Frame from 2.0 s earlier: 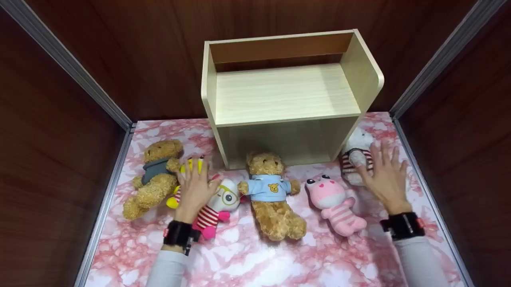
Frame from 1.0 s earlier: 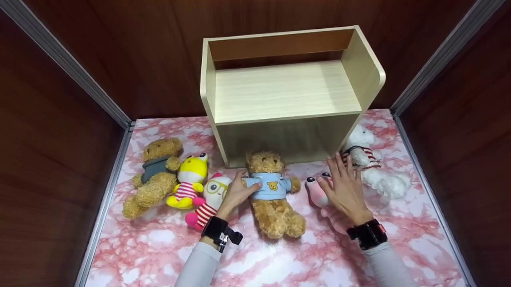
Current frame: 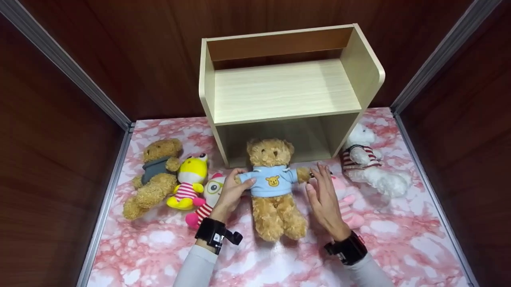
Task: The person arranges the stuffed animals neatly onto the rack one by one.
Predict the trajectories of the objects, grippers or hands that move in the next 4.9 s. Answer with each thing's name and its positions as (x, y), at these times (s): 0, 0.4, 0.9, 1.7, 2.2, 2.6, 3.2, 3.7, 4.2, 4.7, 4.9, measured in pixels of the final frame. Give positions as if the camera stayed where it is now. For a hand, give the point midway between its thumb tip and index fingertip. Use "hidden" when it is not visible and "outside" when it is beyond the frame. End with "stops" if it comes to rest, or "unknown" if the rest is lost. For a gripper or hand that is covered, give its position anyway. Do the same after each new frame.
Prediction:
brown teddy bear in light blue shirt: (272, 187) (274, 182) (276, 181) (285, 167) (298, 145) (301, 135) (303, 128) (302, 130) (303, 130) stops
left hand: (256, 175) (256, 169) (258, 167) (251, 160) (243, 166) (242, 170) stops
right hand: (315, 174) (303, 172) (289, 173) (298, 162) (312, 140) (315, 130) (316, 117) (316, 117) (316, 123) unknown

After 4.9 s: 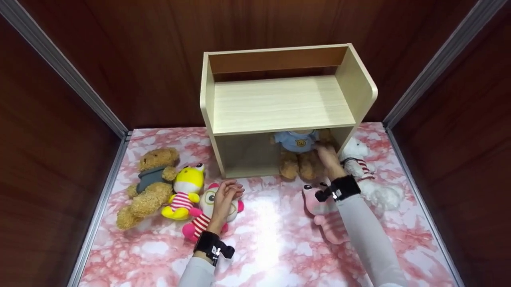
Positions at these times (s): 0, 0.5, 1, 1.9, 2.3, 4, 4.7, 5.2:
white teddy bear in striped sweater: (363, 171) (363, 171) (357, 173) (357, 174) (357, 174) (308, 173) (277, 176) (268, 180)
left hand: (240, 182) (240, 181) (240, 181) (240, 182) (239, 182) (255, 169) (261, 173) (255, 169)
right hand: (315, 144) (335, 150) (361, 160) (362, 171) (359, 172) (305, 174) (286, 184) (277, 199)

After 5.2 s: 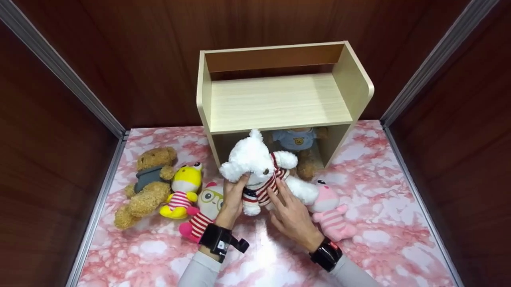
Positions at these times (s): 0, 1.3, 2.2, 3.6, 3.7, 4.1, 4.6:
white teddy bear in striped sweater: (266, 178) (261, 183) (263, 160) (267, 147) stops
left hand: (253, 167) (250, 157) (246, 160) (260, 151) (263, 151) (271, 152) (263, 152)
right hand: (275, 197) (273, 182) (273, 161) (279, 147) (282, 149) (289, 149) (289, 149)

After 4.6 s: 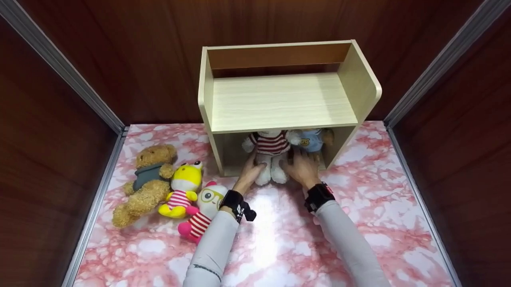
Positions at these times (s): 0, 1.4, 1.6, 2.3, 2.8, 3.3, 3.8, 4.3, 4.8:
white teddy bear in striped sweater: (271, 147) (261, 155) stops
tan teddy bear in dark gray shirt: (148, 181) (148, 181) (148, 181) (146, 183) (147, 185) (140, 188) (132, 191) (143, 180) (170, 177)
left hand: (265, 152) (198, 159) (176, 156) (148, 172) (150, 176) unknown
right hand: (291, 150) (325, 161) (328, 161) (333, 163) (335, 164) (337, 165) (337, 163) (335, 162) (330, 161)

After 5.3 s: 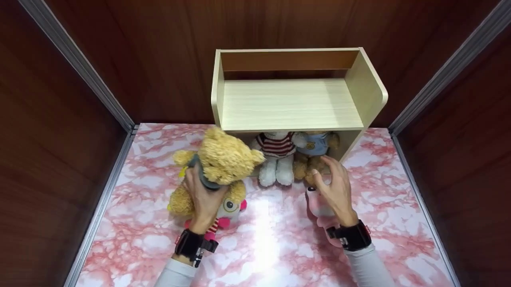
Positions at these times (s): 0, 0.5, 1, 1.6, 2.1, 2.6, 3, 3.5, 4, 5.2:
tan teddy bear in dark gray shirt: (212, 175) (236, 179) (253, 182) (262, 184) (268, 183) (259, 185) (244, 185) (240, 185) (254, 178) (252, 153)
left hand: (218, 167) (244, 175) (261, 179) (266, 180) (260, 181) (260, 186) (247, 184) (243, 185) (252, 176) (248, 152)
right hand: (322, 162) (308, 163) (297, 167) (293, 161) (300, 151) (288, 149) (291, 156) (278, 172) unknown

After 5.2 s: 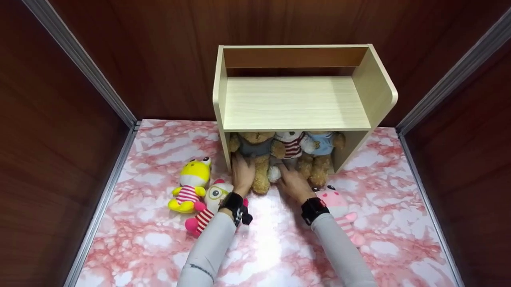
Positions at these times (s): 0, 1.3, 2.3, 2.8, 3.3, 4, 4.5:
pink and white panda plush with yellow glasses: (211, 207) (211, 207) (211, 207) (211, 207) (220, 219) (222, 220) (237, 212)
left hand: (251, 151) (266, 150) (250, 169) (233, 173) (232, 183) (233, 189) (242, 178)
right hand: (280, 169) (280, 171) (289, 170) (307, 169) (324, 173) (331, 174) (324, 174)

